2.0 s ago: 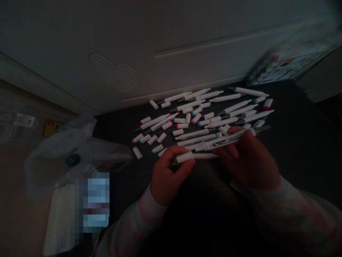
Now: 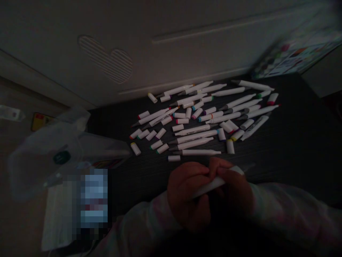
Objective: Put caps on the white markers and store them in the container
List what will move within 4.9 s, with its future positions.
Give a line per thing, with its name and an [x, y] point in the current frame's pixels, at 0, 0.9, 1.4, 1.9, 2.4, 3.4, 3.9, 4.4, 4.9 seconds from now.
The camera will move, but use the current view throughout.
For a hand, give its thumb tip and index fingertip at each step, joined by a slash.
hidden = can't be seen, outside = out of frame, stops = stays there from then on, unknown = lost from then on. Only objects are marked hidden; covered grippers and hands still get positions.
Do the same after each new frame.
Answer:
white marker with green ends: [220, 181] [214, 156] [213, 155] [213, 154] [213, 153] [218, 149] [215, 149] [203, 152] [193, 170]
white cap with green end: [197, 193] [191, 175] [195, 184] [196, 182] [196, 183] [212, 169] [206, 183] hidden hidden
white cap with green end: [143, 134] [143, 134] [144, 132] [145, 130] [151, 137] [194, 165] [186, 161] [171, 150] [158, 151]
clear plastic container with yellow label: [74, 151] [74, 151] [74, 151] [67, 147] [77, 126] stops
left hand: [206, 197]/[218, 182] [203, 175]/[208, 156] [143, 139]/[145, 130] [148, 139]/[145, 125] [152, 139]/[145, 129] [191, 163]/[189, 158] [188, 162]/[183, 150] [176, 155]/[170, 148] [156, 143]/[161, 140]
right hand: [213, 169]/[211, 182] [203, 172]/[200, 170] [203, 169]/[195, 170] [205, 167]/[196, 169] [205, 166]/[197, 167] [220, 142]/[210, 151] [213, 153]/[206, 165] [199, 164]/[190, 162] [194, 181]/[184, 176]

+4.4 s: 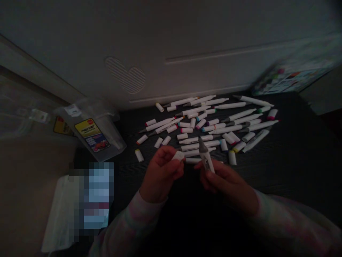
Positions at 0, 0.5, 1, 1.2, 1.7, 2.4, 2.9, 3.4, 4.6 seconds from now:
white marker with green ends: [207, 161] [196, 178] [196, 178] [195, 179] [196, 181] [204, 179] [189, 173] [198, 177] [197, 176]
white cap with green end: [178, 157] [167, 157] [167, 159] [166, 160] [174, 166] [189, 154] [176, 143] [219, 164] [215, 163]
left hand: [182, 161]/[176, 155] [164, 150]/[168, 147] [165, 153]/[168, 149] [166, 155]/[167, 149] [184, 169]/[178, 166] [204, 183]/[202, 165] [187, 165]/[192, 166] [208, 181]/[210, 179] [208, 182]/[205, 171]
right hand: [203, 172]/[194, 170] [198, 189]/[188, 183] [196, 188]/[187, 182] [195, 188]/[187, 183] [195, 189]/[189, 188] [203, 179]/[193, 185] [205, 174]/[198, 179] [226, 165]/[217, 155] [205, 175]/[208, 157]

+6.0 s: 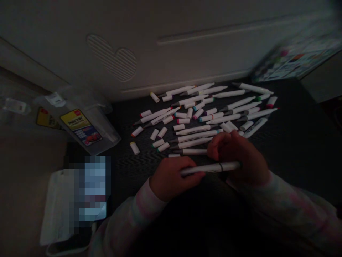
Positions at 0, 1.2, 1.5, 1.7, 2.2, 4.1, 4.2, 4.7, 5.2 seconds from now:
white marker with green ends: [203, 169] [203, 172] [205, 170] [205, 165] [203, 161] hidden hidden hidden outside
white cap with green end: hidden hidden hidden hidden [179, 172] hidden hidden outside hidden
white cap with green end: [230, 166] [228, 170] [232, 167] [233, 157] [236, 149] hidden hidden hidden outside
clear plastic container with yellow label: [83, 123] [83, 123] [83, 123] [83, 123] [83, 123] [180, 198] [182, 200] [188, 201] [185, 198]
left hand: [202, 175]/[196, 174] [202, 179]/[196, 179] [205, 177]/[198, 176] [202, 171]/[199, 171] [174, 158]/[171, 144] [165, 216]/[145, 241] [168, 216]/[149, 239] [172, 215]/[154, 227] [171, 214]/[157, 224]
right hand: [230, 130]/[215, 147] [224, 142]/[210, 157] [231, 136]/[216, 150] [239, 136]/[223, 149] [210, 160]/[204, 156] unknown

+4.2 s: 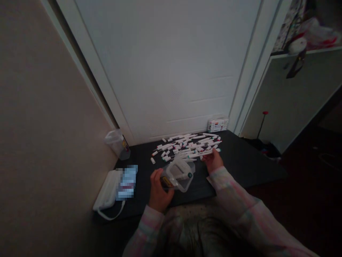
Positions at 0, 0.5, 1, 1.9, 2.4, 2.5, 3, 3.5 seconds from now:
white marker with green ends: hidden [214, 155] [181, 173] [174, 170] [177, 177] [173, 176] hidden hidden
white cap with green end: hidden [233, 152] [208, 159] [179, 166] [185, 175] [179, 173] [134, 134] [132, 140]
clear plastic container with yellow label: [177, 176] [180, 176] [178, 176] [173, 170] [177, 177] [173, 173] [136, 144] [138, 147]
left hand: [170, 185]/[162, 170] [172, 185]/[164, 170] [172, 185]/[165, 170] [168, 183]/[159, 168] [175, 190]/[161, 172] [171, 187]/[158, 170] [145, 154]/[128, 148] [141, 150]/[135, 149]

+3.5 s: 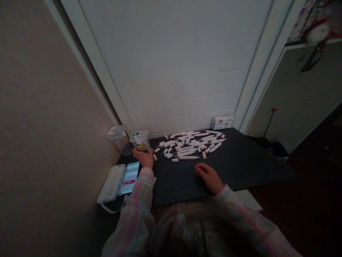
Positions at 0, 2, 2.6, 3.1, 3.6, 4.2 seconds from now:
uncapped white marker with dark tips: hidden hidden hidden hidden [187, 129] [193, 118]
right hand: [196, 168]/[194, 169] [182, 159]/[183, 159] [184, 158]/[184, 158] [185, 156]/[184, 157] [187, 131]/[184, 131] [192, 114]/[189, 115]

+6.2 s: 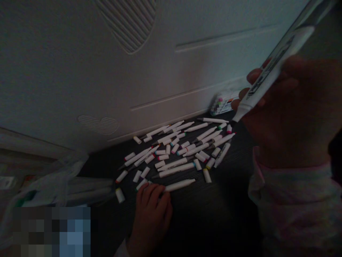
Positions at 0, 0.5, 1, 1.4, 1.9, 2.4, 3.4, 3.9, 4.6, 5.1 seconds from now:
uncapped white marker with dark tips: [275, 71] [279, 70] [268, 78] [265, 76] [266, 76] [267, 77] [261, 80] [257, 82] [255, 83] [254, 83]
left hand: [168, 199]/[170, 196] [168, 198]/[171, 192] [171, 211]/[176, 201] [169, 211]/[174, 203] [170, 210]/[175, 203] [170, 210]/[175, 201] stops
right hand: [285, 63]/[273, 71] [288, 66]/[282, 69] [284, 70]/[295, 80] [272, 72]/[276, 77] [276, 70]/[272, 71] [273, 72]/[273, 77] unknown

